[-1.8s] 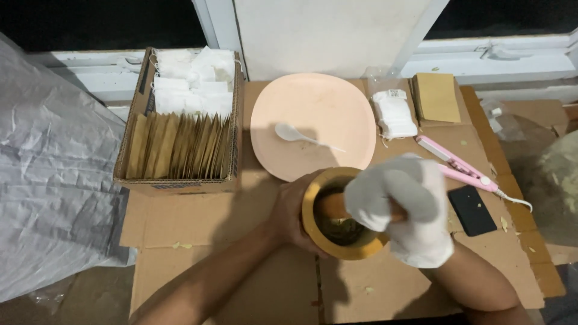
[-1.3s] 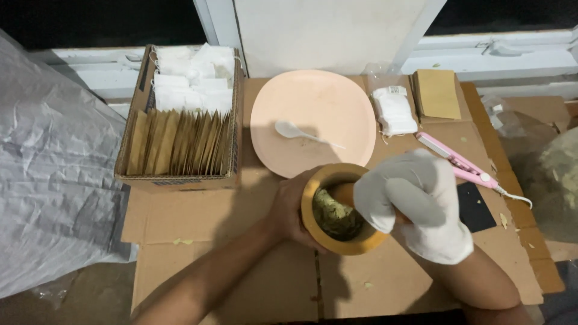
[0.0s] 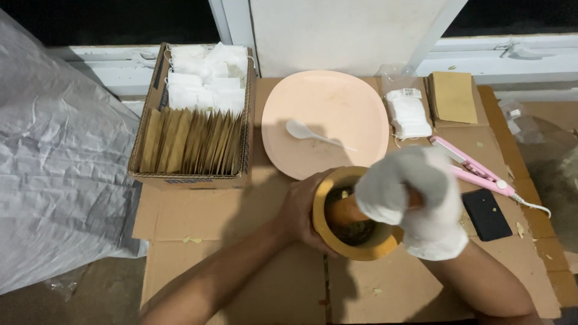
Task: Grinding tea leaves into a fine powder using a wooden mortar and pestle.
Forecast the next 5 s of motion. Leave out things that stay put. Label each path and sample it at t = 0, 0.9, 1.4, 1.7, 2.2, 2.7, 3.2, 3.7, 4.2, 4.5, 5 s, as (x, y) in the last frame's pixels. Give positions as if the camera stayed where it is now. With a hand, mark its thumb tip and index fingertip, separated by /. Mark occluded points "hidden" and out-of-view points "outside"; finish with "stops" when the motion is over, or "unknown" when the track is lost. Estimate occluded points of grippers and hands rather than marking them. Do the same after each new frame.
wooden pestle: (370, 205) (371, 201) (382, 210) (367, 209) (368, 204) (371, 204) (373, 207) (379, 207) (381, 208) (375, 204) (373, 202)
right hand: (388, 160)/(385, 206) (393, 170)/(424, 203) (405, 190)/(429, 214) (379, 174)/(386, 207) (397, 158)/(385, 204) (384, 167)/(409, 202) (386, 179)/(403, 214) (404, 177)/(428, 215) (411, 190)/(433, 216) (391, 184)/(413, 213) (383, 167)/(379, 207)

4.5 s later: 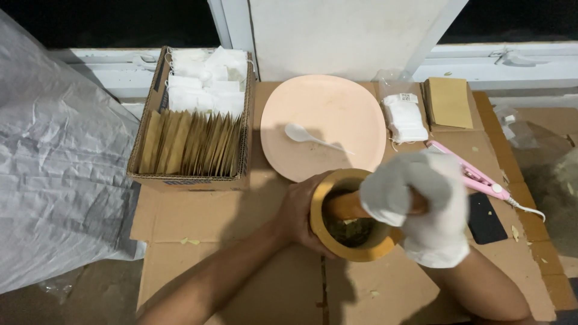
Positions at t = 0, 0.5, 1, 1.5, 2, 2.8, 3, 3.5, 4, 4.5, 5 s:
wooden pestle: (372, 205) (370, 203) (367, 209) (371, 212) (361, 213) (367, 211) (364, 208) (360, 205) (369, 205) (366, 207) (355, 167)
wooden mortar: (354, 216) (351, 214) (353, 213) (356, 214) (353, 214) (359, 207) (358, 209) (356, 208) (355, 217) (358, 225) (349, 185)
left hand: (337, 255)/(340, 176) (335, 260)/(338, 174) (339, 259)/(339, 174) (340, 260)/(341, 174) (341, 260)/(340, 178) (359, 255)/(338, 172) (353, 255)/(336, 173) (354, 253)/(336, 176) (348, 252)/(330, 180) (351, 261)/(331, 189) (342, 223)/(328, 149)
right hand: (388, 186)/(409, 214) (379, 168)/(375, 208) (380, 176)/(378, 219) (354, 176)/(377, 220) (362, 209)/(372, 244) (374, 203)/(416, 204) (372, 194)/(380, 235) (368, 192)/(388, 223) (361, 192)/(367, 226) (364, 191)/(373, 200) (344, 164)/(341, 166)

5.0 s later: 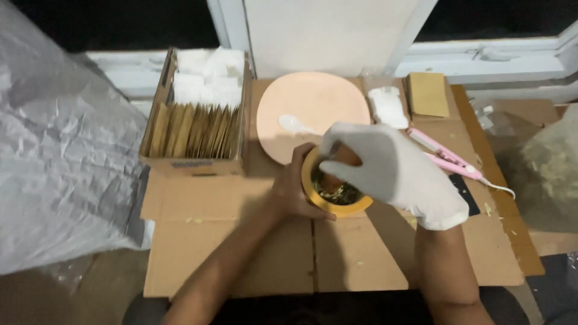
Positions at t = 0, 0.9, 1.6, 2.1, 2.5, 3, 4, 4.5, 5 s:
wooden pestle: (340, 166) (354, 192) (353, 199) (351, 199) (347, 173) (352, 190) (346, 192) (339, 194) (350, 203)
wooden mortar: (338, 181) (343, 200) (341, 203) (337, 199) (336, 193) (342, 203) (341, 204) (338, 209) (337, 208)
left hand: (331, 219)/(317, 145) (332, 240)/(317, 152) (327, 248)/(313, 152) (327, 245)/(312, 150) (328, 228)/(300, 140) (338, 245)/(317, 153) (306, 245)/(313, 157) (298, 230)/(319, 160) (327, 256)/(310, 162)
right hand: (328, 164)/(326, 165) (347, 147)/(349, 191) (361, 164)/(362, 202) (366, 173)/(363, 211) (377, 126)/(370, 162) (374, 152)/(373, 184) (336, 160)/(352, 205) (333, 156)/(339, 200) (346, 196)/(360, 234)

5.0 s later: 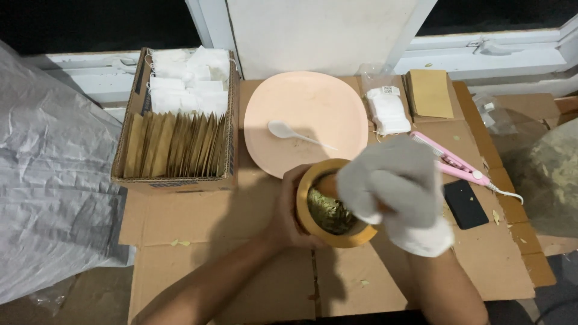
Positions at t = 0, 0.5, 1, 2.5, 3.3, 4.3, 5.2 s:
wooden pestle: (354, 194) (359, 190) (345, 186) (359, 183) (350, 182) (343, 189) (351, 184)
left hand: (331, 251)/(310, 161) (280, 221)/(305, 159) (305, 230)/(307, 161) (331, 246)/(312, 154) stops
right hand: (351, 187)/(365, 224) (362, 176)/(374, 215) (330, 161)/(345, 203) (353, 137)/(364, 170) (365, 135)/(358, 177) (331, 146)/(338, 193) (345, 134)/(355, 170)

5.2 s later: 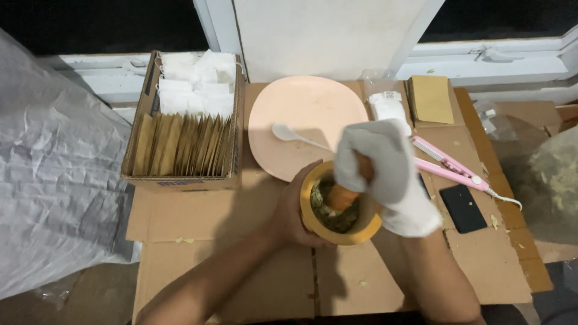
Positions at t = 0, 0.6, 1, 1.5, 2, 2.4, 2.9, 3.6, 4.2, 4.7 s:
wooden pestle: (350, 184) (362, 183) (363, 183) (351, 184) (345, 191) (352, 191) (342, 186) (339, 185) (350, 192) (352, 187)
wooden mortar: (340, 203) (342, 203) (342, 202) (342, 201) (340, 202) (338, 202) (335, 201) (340, 201) (334, 203) (330, 198)
left hand: (332, 245)/(315, 157) (332, 245)/(316, 156) (332, 248)/(315, 154) (329, 244)/(314, 154) (333, 244)/(314, 154) (332, 235)/(315, 148) (327, 245)/(309, 155) (333, 250)/(307, 166) (293, 221)/(316, 156) (273, 196)/(302, 166)
right hand: (346, 137)/(354, 171) (380, 132)/(363, 179) (383, 140)/(381, 190) (347, 150)/(354, 190) (340, 137)/(342, 184) (356, 153)/(361, 198) (334, 181)/(356, 210) (338, 160)/(366, 183) (363, 165)/(369, 209) (328, 163)/(337, 194)

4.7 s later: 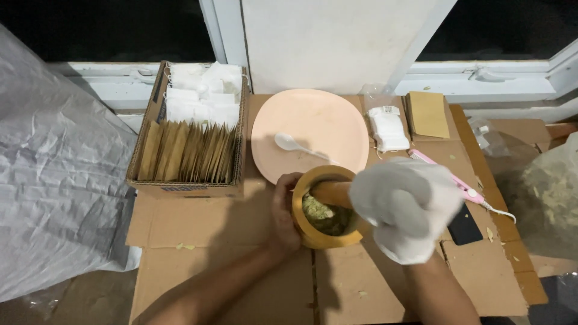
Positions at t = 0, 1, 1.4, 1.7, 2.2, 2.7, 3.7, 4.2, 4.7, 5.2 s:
wooden pestle: (356, 197) (342, 190) (351, 197) (366, 203) (356, 199) (342, 203) (342, 206) (341, 207) (357, 198) (357, 202)
wooden mortar: (331, 208) (333, 203) (334, 216) (336, 216) (339, 214) (337, 219) (335, 213) (332, 219) (332, 212) (334, 215)
left hand: (277, 205)/(304, 176) (295, 194)/(311, 162) (274, 206)/(301, 191) (282, 201)/(306, 184) (290, 198)/(318, 175) (289, 191)/(315, 181) (299, 217)/(314, 175) (282, 216)/(316, 181) (286, 221)/(311, 169) (323, 257)/(311, 168)
right hand: (333, 174)/(341, 203) (357, 180)/(371, 196) (423, 202)/(423, 199) (388, 190)/(395, 230) (345, 177)/(348, 206) (362, 196)/(374, 219) (352, 197)/(368, 212) (335, 184)/(340, 218) (361, 176)/(363, 209) (340, 176)/(342, 210)

